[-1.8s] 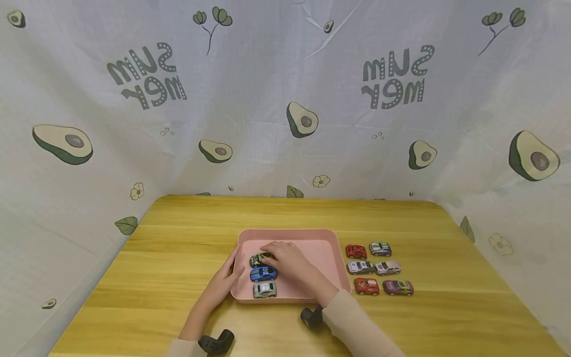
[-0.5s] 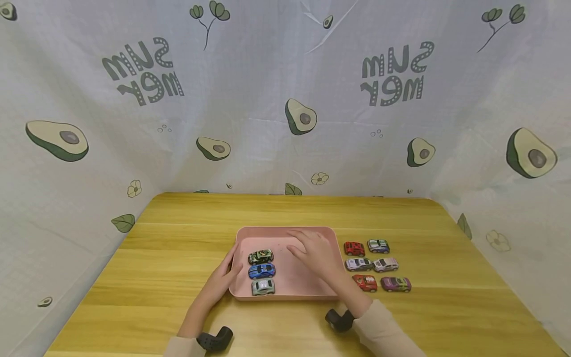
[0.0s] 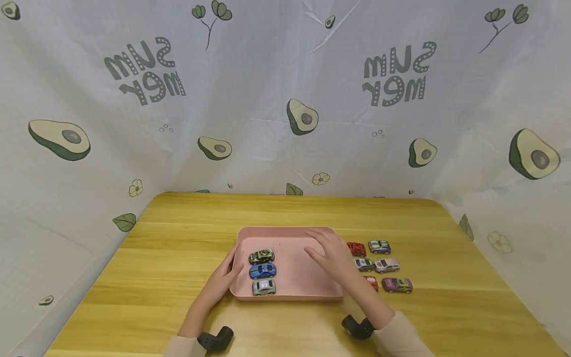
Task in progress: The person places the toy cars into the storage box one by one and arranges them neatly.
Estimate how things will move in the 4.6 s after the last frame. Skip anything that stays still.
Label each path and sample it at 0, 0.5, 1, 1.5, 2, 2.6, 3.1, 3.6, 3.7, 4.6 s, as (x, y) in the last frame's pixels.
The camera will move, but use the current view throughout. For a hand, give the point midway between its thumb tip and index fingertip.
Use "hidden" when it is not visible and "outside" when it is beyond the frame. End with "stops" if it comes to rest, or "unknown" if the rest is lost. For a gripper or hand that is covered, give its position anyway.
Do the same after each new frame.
right hand: (315, 241) (336, 245) (354, 251) (371, 256) (387, 265) (400, 281) (401, 283) (401, 287) (402, 287) (406, 277)

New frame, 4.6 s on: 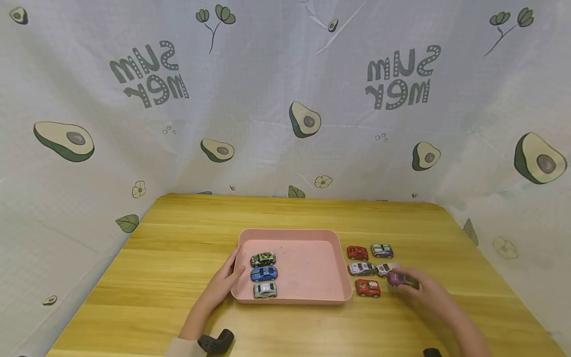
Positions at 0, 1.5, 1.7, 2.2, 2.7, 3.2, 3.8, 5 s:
purple toy car: (402, 280) (352, 263) (344, 262) (325, 262) (307, 271) (297, 283) (295, 287) (295, 289)
right hand: (408, 282) (358, 267) (350, 266) (330, 266) (313, 274) (303, 285) (300, 290) (304, 280)

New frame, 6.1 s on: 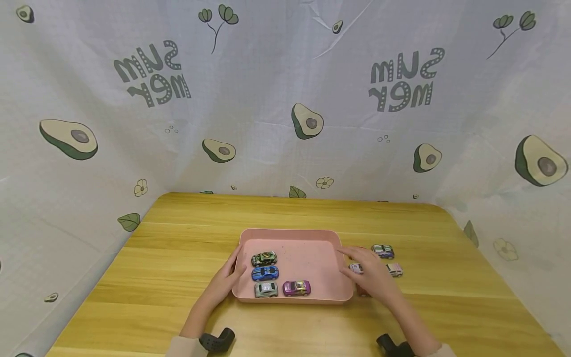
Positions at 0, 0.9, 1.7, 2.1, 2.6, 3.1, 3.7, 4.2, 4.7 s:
pink and white toy car: (393, 270) (393, 270) (393, 270) (389, 271) (388, 271) (394, 273) (387, 270) (371, 266) (353, 262)
right hand: (350, 262) (389, 268) (399, 272) (398, 271) (396, 271) (403, 274) (395, 272) (381, 268) (360, 264)

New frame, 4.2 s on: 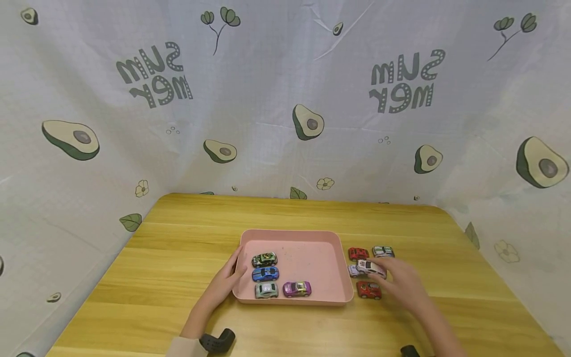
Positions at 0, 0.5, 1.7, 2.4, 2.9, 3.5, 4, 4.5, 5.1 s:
pink and white toy car: (371, 268) (352, 264) (297, 263) (295, 267) stops
right hand: (381, 269) (359, 265) (304, 265) (301, 270) (302, 267) (313, 264) (334, 262) (360, 266) (381, 271)

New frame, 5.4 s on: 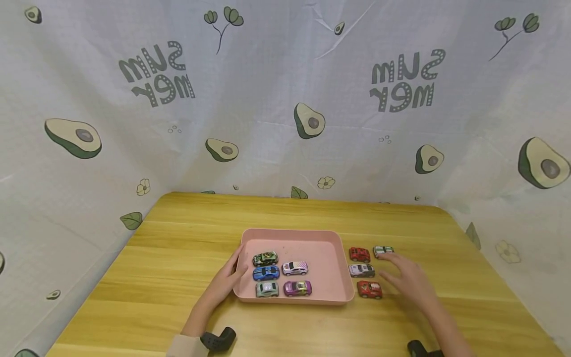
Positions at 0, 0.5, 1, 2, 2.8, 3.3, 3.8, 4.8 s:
white, green and blue toy car: (384, 252) (384, 252) (384, 252) (385, 253) (379, 242) (360, 237) (327, 238) (293, 252)
right hand: (390, 265) (391, 251) (387, 247) (392, 253) (386, 243) (367, 238) (333, 240) (301, 253)

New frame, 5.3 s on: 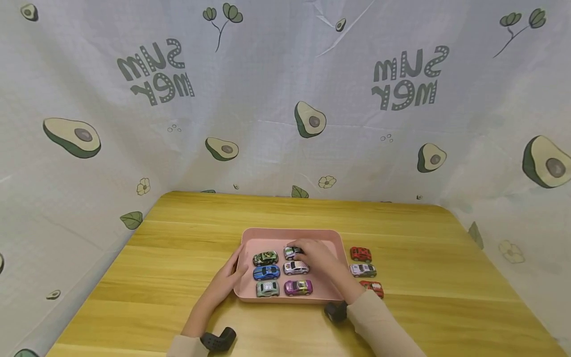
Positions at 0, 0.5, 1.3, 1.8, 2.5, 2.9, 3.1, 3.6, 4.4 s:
right hand: (300, 253) (308, 244) (344, 265) (369, 291) (378, 299) (380, 293) (381, 292) (377, 290) (376, 287)

